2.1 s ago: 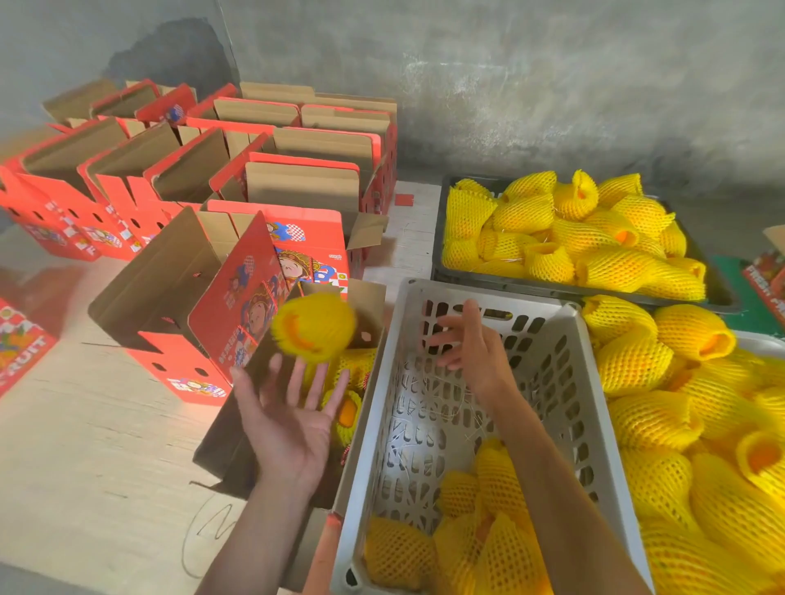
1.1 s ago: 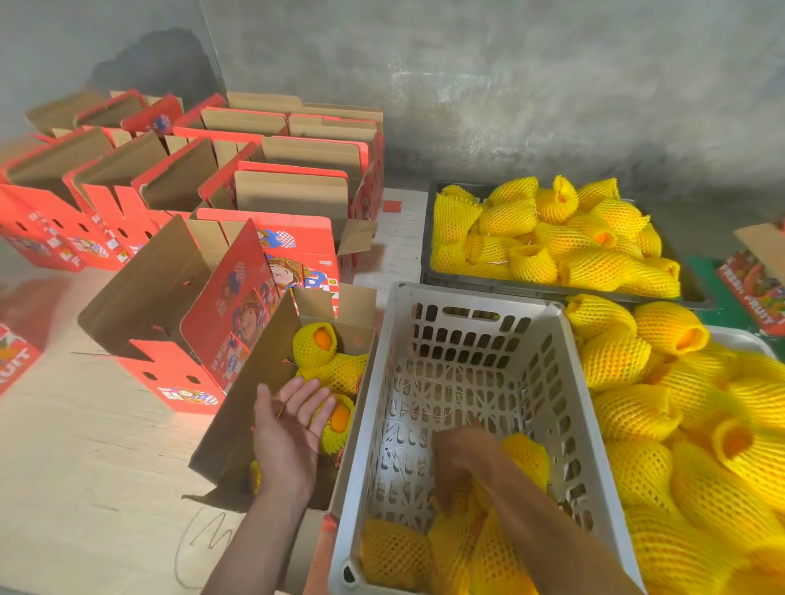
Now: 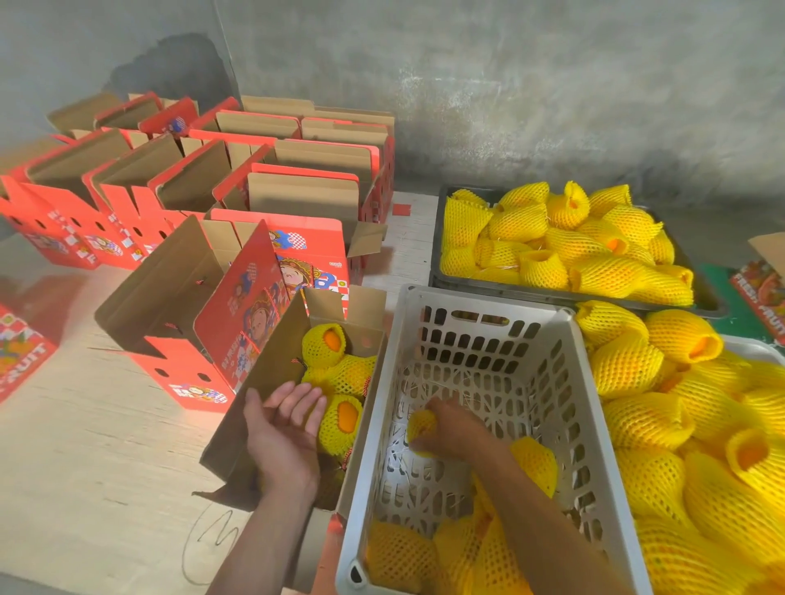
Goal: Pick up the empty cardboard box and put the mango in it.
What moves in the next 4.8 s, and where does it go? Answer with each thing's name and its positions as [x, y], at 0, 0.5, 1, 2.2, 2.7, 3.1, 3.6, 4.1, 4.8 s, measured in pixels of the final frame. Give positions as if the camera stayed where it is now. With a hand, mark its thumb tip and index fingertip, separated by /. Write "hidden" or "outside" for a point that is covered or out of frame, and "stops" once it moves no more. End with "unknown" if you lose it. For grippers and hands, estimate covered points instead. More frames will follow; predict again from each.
mango in yellow foam net: [423, 429] [346, 351] [311, 380] hidden [284, 456] stops
mango in yellow foam net: [527, 469] [527, 469] [503, 479] [336, 439] [322, 483] stops
mango in yellow foam net: hidden hidden hidden [412, 418] [417, 408] [439, 362] [333, 359] [355, 347] [355, 347]
mango in yellow foam net: hidden hidden hidden [420, 471] [420, 471] [420, 471] [420, 471] [427, 390] [303, 386]
left hand: [254, 388]/[297, 385] [256, 375]/[292, 366] [310, 372]/[310, 345] [334, 354]/[335, 386] [325, 477]/[328, 461] [347, 411]/[333, 428] [301, 350]/[324, 350] [304, 365]/[319, 363] [325, 389]/[302, 364]
right hand: [412, 443]/[427, 406] [459, 309]/[420, 318] [468, 454]/[484, 430] [414, 374]/[420, 381] [404, 422]/[426, 385] [433, 347]/[456, 354] [404, 425]/[411, 424] [405, 378]/[429, 381] [417, 362]/[423, 383]

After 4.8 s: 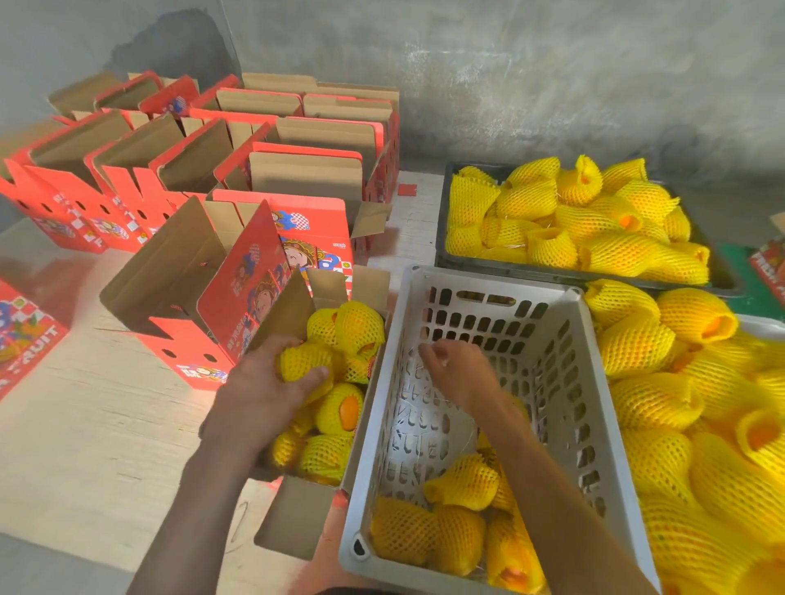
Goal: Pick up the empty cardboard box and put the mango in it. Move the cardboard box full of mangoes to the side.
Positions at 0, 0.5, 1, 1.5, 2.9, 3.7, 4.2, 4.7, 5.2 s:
red cardboard fruit box: [307, 386] [312, 392] [310, 390] [230, 436] [9, 449] [12, 355] [24, 369] [14, 380] [56, 384]
red cardboard fruit box: [24, 331] [24, 331] [24, 331] [24, 331] [24, 331] [24, 331] [24, 331] outside outside
mango in yellow foam net: [307, 366] outside stops
left hand: [328, 368]/[305, 344] [279, 373]/[254, 329] [225, 400]/[221, 395] [118, 427]/[118, 426] outside outside outside outside outside
right hand: [421, 342]/[427, 364] [404, 352]/[401, 374] [352, 341]/[368, 308] [235, 374]/[278, 362] outside outside outside outside outside

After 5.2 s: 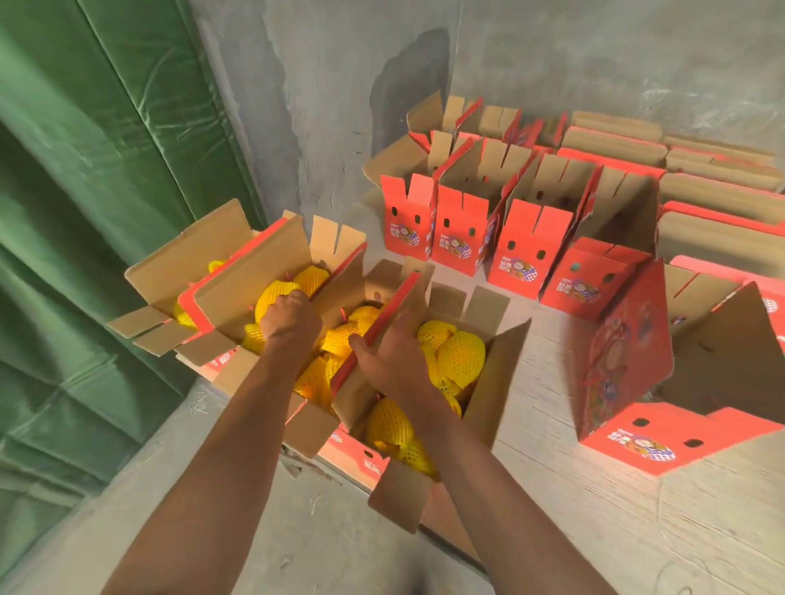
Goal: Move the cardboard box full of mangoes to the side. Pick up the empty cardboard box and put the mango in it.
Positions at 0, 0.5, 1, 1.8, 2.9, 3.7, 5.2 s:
red cardboard fruit box: [429, 393] [433, 393] [432, 394] [409, 394] [450, 396] stops
red cardboard fruit box: [675, 368] [675, 368] [675, 368] [675, 368] outside outside outside
mango in yellow foam net: outside outside outside outside outside outside [772, 455]
left hand: [302, 314]/[294, 304] [287, 324]/[281, 314] [297, 321]/[293, 310] [459, 299]/[463, 294] outside outside outside
right hand: [351, 333]/[397, 316] [349, 337]/[390, 324] [367, 350]/[390, 330] [487, 314]/[486, 286] outside outside unknown

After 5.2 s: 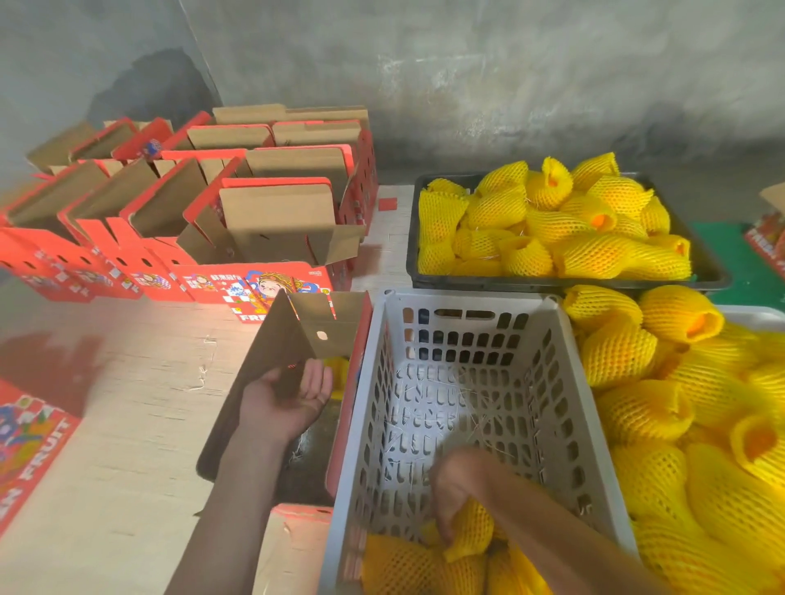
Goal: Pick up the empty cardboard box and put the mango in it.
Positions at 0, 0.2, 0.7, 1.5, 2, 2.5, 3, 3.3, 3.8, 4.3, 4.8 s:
mango in yellow foam net: hidden hidden [425, 369] [386, 326] [315, 328] [319, 440] [323, 443] [323, 443] hidden hidden hidden
mango in yellow foam net: [464, 577] [464, 577] [464, 577] [464, 577] [464, 577] [450, 508] [439, 447] [406, 335] [312, 380] [312, 369] hidden
mango in yellow foam net: [399, 567] [399, 567] [399, 567] [399, 567] [399, 567] [399, 567] [399, 567] [399, 567] [419, 520] [417, 381] [320, 318]
left hand: [289, 369]/[314, 366] [299, 373]/[318, 361] [302, 364]/[319, 358] [397, 352]/[375, 290] [309, 306]/[317, 305] [316, 414]/[325, 394] [342, 364]/[355, 370] [338, 342]/[349, 341] [305, 374]/[336, 380] [314, 370]/[334, 371] [273, 347]/[307, 346]

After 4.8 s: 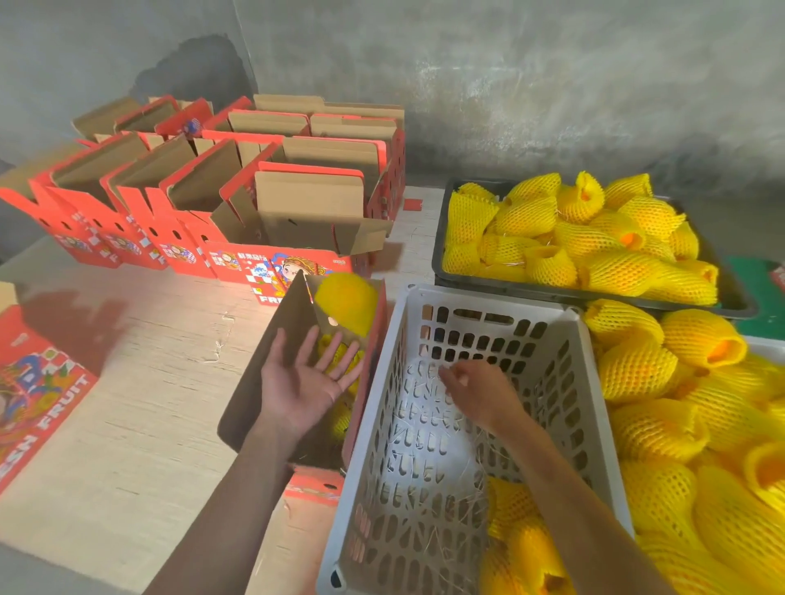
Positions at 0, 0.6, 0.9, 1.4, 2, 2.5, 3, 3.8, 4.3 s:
mango in yellow foam net: [347, 302] [344, 352] stops
mango in yellow foam net: [537, 556] [537, 556] [532, 565] [386, 308] [332, 403] [333, 419] hidden hidden hidden
mango in yellow foam net: [509, 505] [509, 505] [509, 505] [509, 505] [480, 398] [448, 331] [320, 369] [327, 388] hidden
mango in yellow foam net: [498, 573] [498, 573] [498, 573] [498, 573] [498, 573] [498, 573] [498, 573] [453, 381] [432, 289]
left hand: [297, 325]/[328, 330] [344, 365]/[352, 369] [351, 370]/[364, 379] [301, 332]/[336, 333] [323, 359]/[334, 373] [299, 329]/[330, 336] [304, 341]/[333, 347] [314, 379]/[328, 380] [305, 354]/[330, 355]
right hand: [441, 366]/[443, 379] [473, 477]/[485, 446] [484, 510]/[488, 475] [455, 293]/[419, 304] [472, 420]/[492, 373] [447, 321]/[460, 325] [451, 426]/[464, 418] unknown

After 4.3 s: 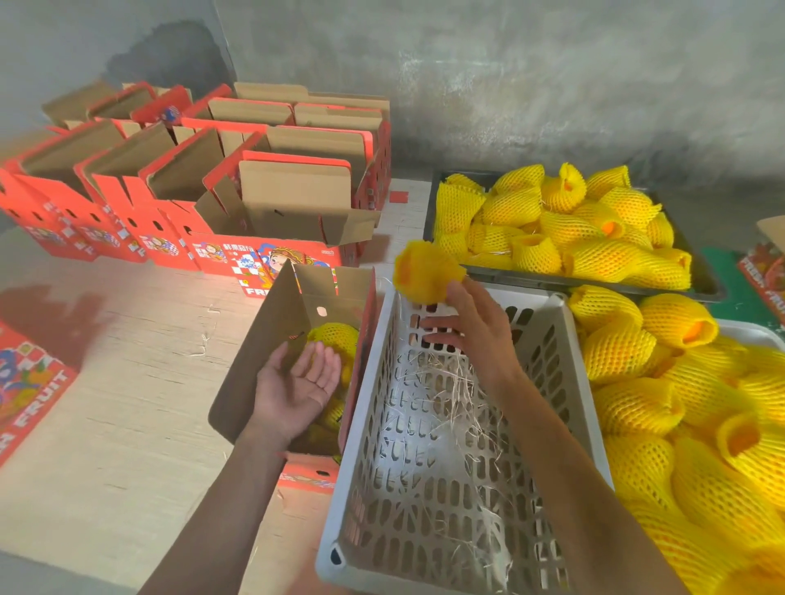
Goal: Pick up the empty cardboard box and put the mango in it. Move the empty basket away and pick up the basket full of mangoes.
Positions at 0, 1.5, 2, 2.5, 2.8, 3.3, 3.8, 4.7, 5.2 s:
white plastic basket: [466, 437] [475, 436] [469, 583] outside outside outside outside outside outside
mango in yellow foam net: [427, 272] [315, 385] [315, 385] [315, 385] [315, 385] [315, 385] hidden hidden hidden
left hand: [297, 342]/[322, 343] [423, 528]/[369, 570] outside outside outside outside outside outside outside
right hand: [452, 285]/[442, 283] [450, 539]/[482, 589] outside outside outside unknown

